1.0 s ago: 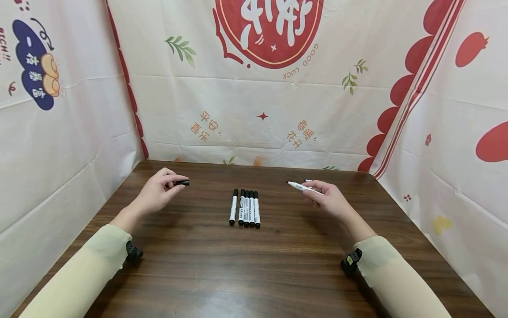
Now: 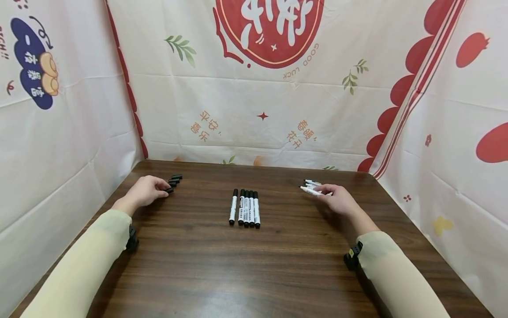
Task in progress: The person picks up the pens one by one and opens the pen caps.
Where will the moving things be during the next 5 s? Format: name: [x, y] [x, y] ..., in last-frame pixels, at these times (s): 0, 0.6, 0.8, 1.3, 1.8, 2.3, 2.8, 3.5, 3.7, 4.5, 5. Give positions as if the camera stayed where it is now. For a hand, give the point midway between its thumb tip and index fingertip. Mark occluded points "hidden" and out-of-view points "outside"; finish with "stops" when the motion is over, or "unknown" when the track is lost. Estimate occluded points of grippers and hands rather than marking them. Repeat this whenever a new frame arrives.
white marker pen: [317, 193] [321, 199] [322, 198] [323, 197] stops
left hand: [177, 191] [176, 191] [175, 191] [174, 190] [175, 189] [175, 188] [174, 186] [206, 186] [221, 193] [245, 212] [247, 213]
right hand: [324, 194] [328, 199] [329, 198] [331, 197] [332, 196] [332, 196] [328, 193] [292, 193] [283, 197] [265, 205] [268, 206]

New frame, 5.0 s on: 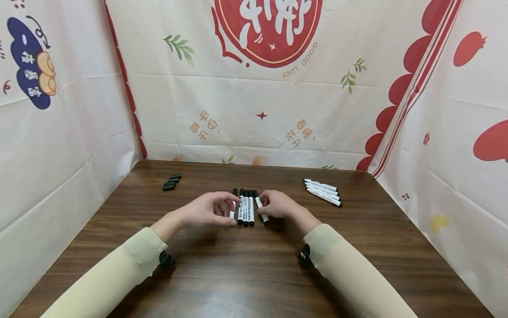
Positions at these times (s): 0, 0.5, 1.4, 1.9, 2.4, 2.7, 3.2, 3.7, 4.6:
white marker pen: [261, 208] [271, 206] [275, 208] [265, 212] [262, 207] stops
black pen cap: [256, 193] [260, 198] [259, 207] [245, 212] [243, 205] stops
left hand: [246, 213] [246, 213] [251, 212] [257, 214] [257, 206] stops
right hand: [267, 205] [283, 208] [283, 208] [270, 212] [266, 206] stops

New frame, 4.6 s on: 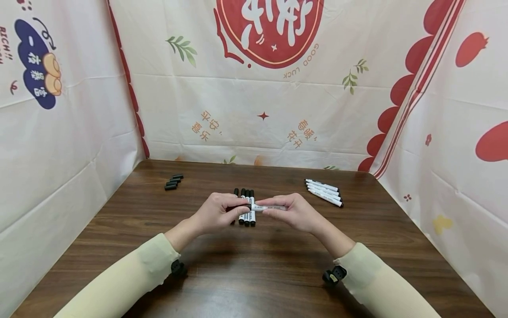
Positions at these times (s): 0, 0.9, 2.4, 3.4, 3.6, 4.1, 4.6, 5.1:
white marker pen: [266, 208] [286, 195] [303, 194] [317, 205] [319, 206] [323, 201] stops
black pen cap: [246, 207] [225, 194] [187, 183] [166, 191] stops
left hand: [259, 209] [237, 196] [196, 184] [175, 191] stops
right hand: [268, 208] [290, 195] [310, 196] [324, 205] [328, 207] [334, 202] stops

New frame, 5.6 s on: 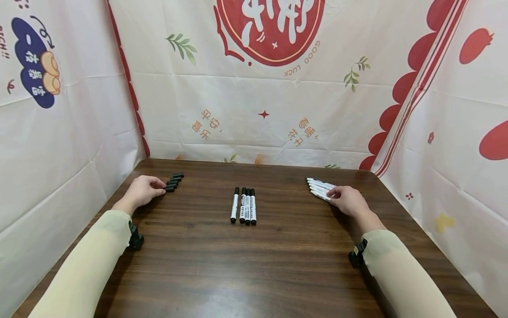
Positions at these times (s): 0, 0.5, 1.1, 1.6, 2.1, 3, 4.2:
white marker pen: [253, 208] [253, 208] [253, 208] [253, 208] [253, 208] [254, 207] [280, 202]
black pen cap: [252, 192] [252, 192] [252, 192] [252, 192] [252, 192] [253, 192] [269, 198]
left hand: [173, 190] [174, 189] [188, 186] [216, 192] [235, 200] [243, 207] [244, 208]
right hand: [337, 199] [337, 199] [322, 196] [296, 199] [281, 201] [262, 203] [291, 203]

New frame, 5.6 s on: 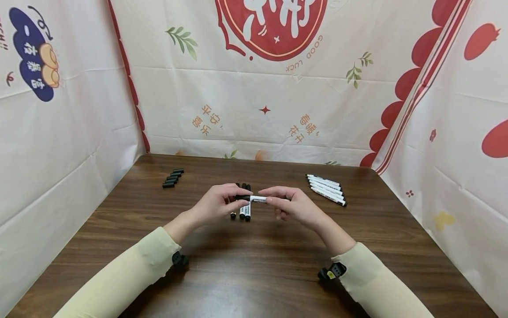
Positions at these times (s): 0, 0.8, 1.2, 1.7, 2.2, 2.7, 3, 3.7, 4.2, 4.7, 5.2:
white marker pen: [261, 199] [262, 199] [263, 200] [264, 200] [268, 198] [274, 196] [276, 198] [293, 193] [305, 196] [320, 202] [324, 205]
black pen cap: [243, 198] [244, 198] [244, 199] [245, 199] [241, 194] [233, 189] [233, 190] [207, 183] [183, 184] [168, 189] [166, 190]
left hand: [258, 200] [258, 200] [257, 200] [258, 202] [253, 195] [246, 190] [244, 188] [217, 183] [191, 185] [175, 190] [173, 191]
right hand: [272, 198] [270, 199] [271, 200] [271, 200] [278, 196] [284, 196] [285, 198] [302, 194] [314, 198] [328, 204] [334, 206]

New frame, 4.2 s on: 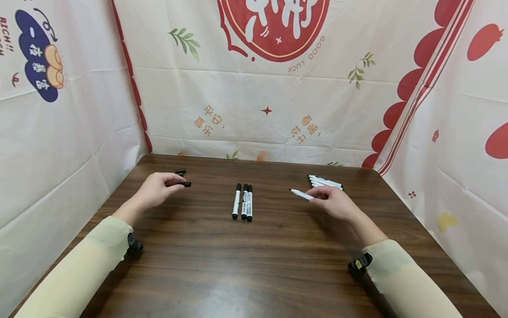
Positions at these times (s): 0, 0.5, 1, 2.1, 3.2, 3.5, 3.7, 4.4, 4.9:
white marker pen: [307, 196] [321, 202] [326, 205] [330, 201] stops
black pen cap: [185, 184] [171, 189] stops
left hand: [193, 185] [177, 190] [175, 191] [175, 189] [186, 178] [210, 183] [225, 190] [249, 209] [249, 210]
right hand: [316, 198] [330, 204] [336, 207] [341, 201] [320, 195] [297, 200] [285, 202] [262, 201] [262, 200]

